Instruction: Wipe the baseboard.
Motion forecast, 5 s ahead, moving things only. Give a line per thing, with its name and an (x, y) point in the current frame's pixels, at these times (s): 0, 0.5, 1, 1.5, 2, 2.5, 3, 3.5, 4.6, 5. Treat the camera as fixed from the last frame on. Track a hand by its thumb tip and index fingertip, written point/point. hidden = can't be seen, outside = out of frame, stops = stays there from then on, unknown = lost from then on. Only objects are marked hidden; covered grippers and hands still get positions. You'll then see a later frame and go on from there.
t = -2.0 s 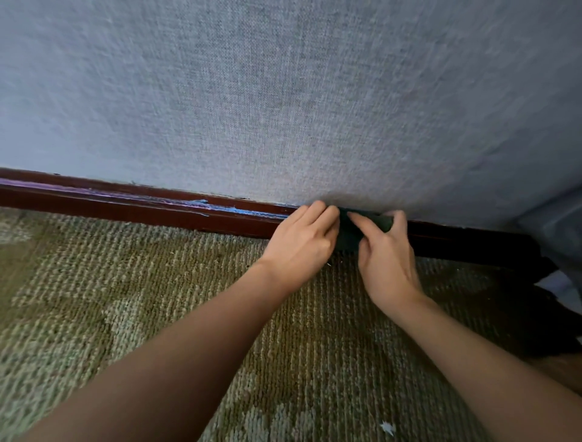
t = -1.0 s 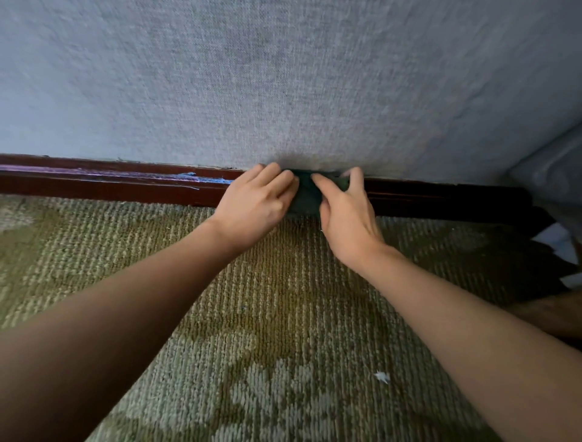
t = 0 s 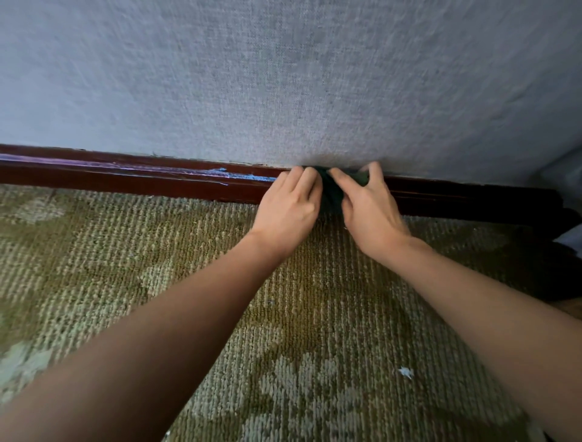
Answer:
dark green cloth: (332, 191) (312, 188) (313, 191) (322, 187) (317, 187) (291, 187) (302, 200) (338, 200) (361, 202) (360, 203)
left hand: (311, 192)/(310, 182) (286, 189)/(294, 173) (289, 212)/(294, 169) (289, 192)/(295, 183) (290, 184)/(291, 179) (266, 190)/(268, 183) (278, 198)/(277, 195) (315, 197)/(314, 195) (340, 204)/(336, 207) (340, 206)/(335, 206)
right hand: (342, 193)/(329, 162) (327, 191)/(320, 159) (326, 193)/(318, 164) (337, 187)/(327, 169) (332, 191)/(322, 168) (308, 193)/(300, 168) (321, 204)/(312, 182) (355, 204)/(348, 181) (374, 208)/(364, 181) (375, 208)/(364, 181)

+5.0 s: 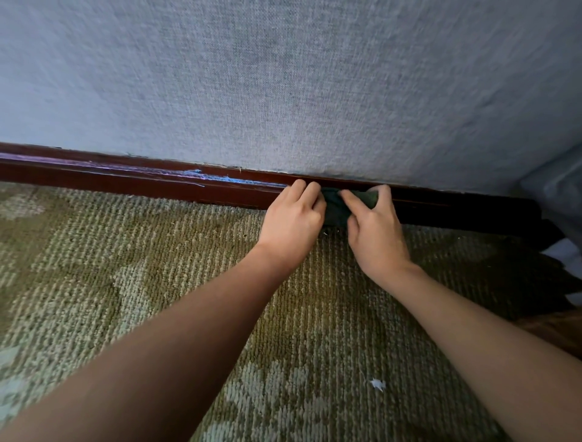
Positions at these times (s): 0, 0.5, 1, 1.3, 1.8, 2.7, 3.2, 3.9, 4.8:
dark green cloth: (336, 208) (336, 208) (343, 208) (359, 210) (353, 209) (303, 203) (288, 203) (253, 225) (265, 199)
left hand: (313, 211)/(310, 211) (307, 218)/(309, 209) (316, 210)/(316, 209) (326, 225)/(331, 211) (320, 219)/(329, 209) (277, 203)/(282, 195) (260, 202)/(267, 193) (227, 234)/(230, 224) (237, 201)/(241, 200)
right hand: (351, 214)/(342, 186) (352, 215)/(342, 186) (359, 213)/(348, 185) (377, 219)/(365, 191) (369, 220)/(362, 192) (322, 214)/(315, 186) (310, 216)/(301, 186) (271, 234)/(259, 200) (282, 201)/(284, 179)

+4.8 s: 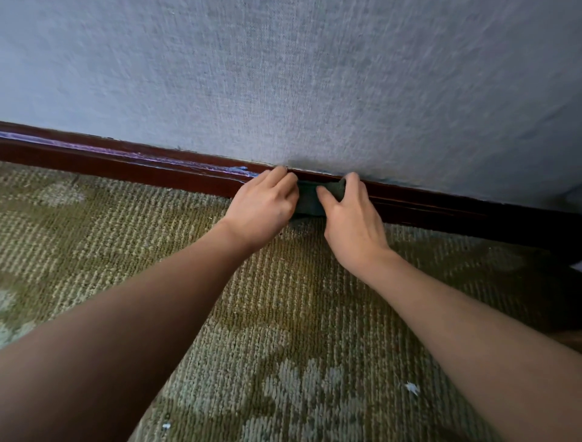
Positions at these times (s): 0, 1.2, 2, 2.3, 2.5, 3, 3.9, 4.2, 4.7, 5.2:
dark green cloth: (308, 199) (265, 194) (300, 199) (298, 200) (298, 201) (298, 199) (278, 200) (276, 197) (273, 195) (267, 195)
left hand: (283, 200)/(284, 199) (241, 184)/(245, 180) (263, 206)/(270, 197) (260, 213)/(269, 199) (263, 211)/(270, 200) (273, 211)/(272, 201) (255, 202)/(247, 209) (240, 210)/(245, 206) (237, 200)/(244, 188) (239, 189)/(243, 191)
right hand: (325, 202)/(326, 180) (290, 211)/(282, 178) (323, 209)/(308, 175) (324, 209)/(307, 176) (324, 211)/(308, 176) (321, 210)/(307, 176) (297, 200)/(285, 172) (297, 194)/(286, 173) (299, 200)/(285, 169) (292, 201)/(280, 170)

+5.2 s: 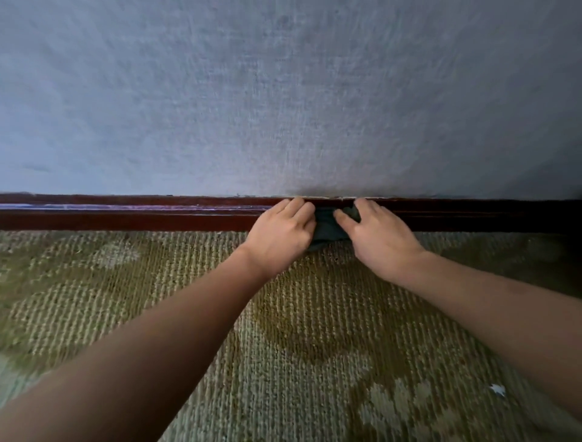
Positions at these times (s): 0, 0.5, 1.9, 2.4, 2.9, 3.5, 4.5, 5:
dark green cloth: (326, 226) (330, 225) (309, 215) (306, 217) (295, 224) (288, 222) (283, 225) (263, 223)
left hand: (304, 225)/(302, 225) (298, 247)/(303, 234) (284, 217)/(282, 214) (284, 211)/(282, 206) (270, 222)/(271, 219) (257, 228)/(261, 221) (247, 235)/(254, 226) (228, 231)/(236, 216)
right hand: (351, 228)/(331, 200) (349, 233)/(332, 197) (333, 217)/(323, 194) (335, 234)/(322, 210) (326, 240)/(313, 216) (327, 231)/(308, 207) (306, 223)/(288, 198) (287, 223)/(270, 200)

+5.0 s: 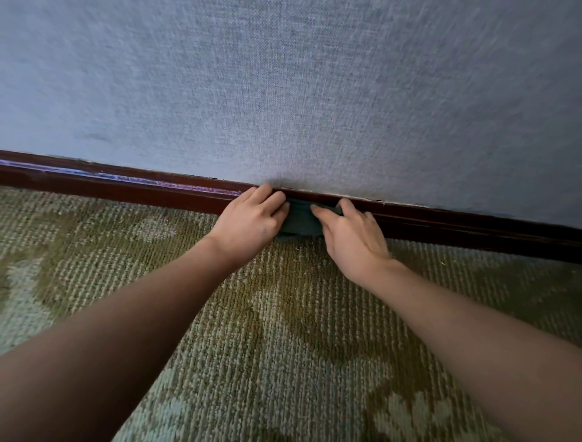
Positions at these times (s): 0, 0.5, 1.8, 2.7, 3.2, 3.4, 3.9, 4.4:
dark green cloth: (301, 218) (319, 217) (295, 218) (327, 229) (293, 228) (279, 222) (294, 224) (258, 219)
left hand: (266, 221)/(276, 208) (284, 219)/(290, 209) (260, 229)/(267, 217) (306, 221)/(305, 221) (260, 231)/(269, 219) (252, 217)/(254, 211) (270, 215)/(271, 213) (230, 212)/(236, 206)
right hand: (325, 220)/(310, 195) (348, 222)/(336, 195) (319, 220)/(302, 191) (353, 233)/(333, 204) (321, 233)/(299, 202) (307, 227)/(287, 197) (327, 235)/(306, 204) (295, 229)/(270, 196)

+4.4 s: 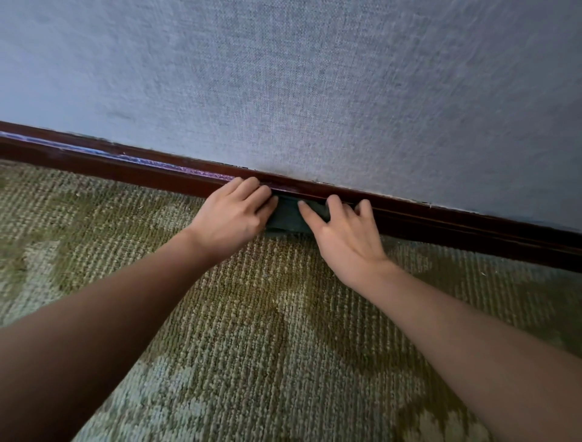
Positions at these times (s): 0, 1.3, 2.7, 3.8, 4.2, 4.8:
dark green cloth: (288, 214) (257, 202) (309, 211) (296, 211) (283, 209) (246, 200)
left hand: (262, 206)/(265, 199) (221, 191)/(231, 187) (289, 214)/(296, 206) (268, 225)/(288, 209) (256, 227)/(276, 206) (210, 219)/(232, 197)
right hand: (327, 227)/(302, 189) (289, 211)/(271, 175) (327, 213)/(313, 179) (323, 225)/(315, 206) (319, 226)/(305, 201) (263, 203)/(246, 185)

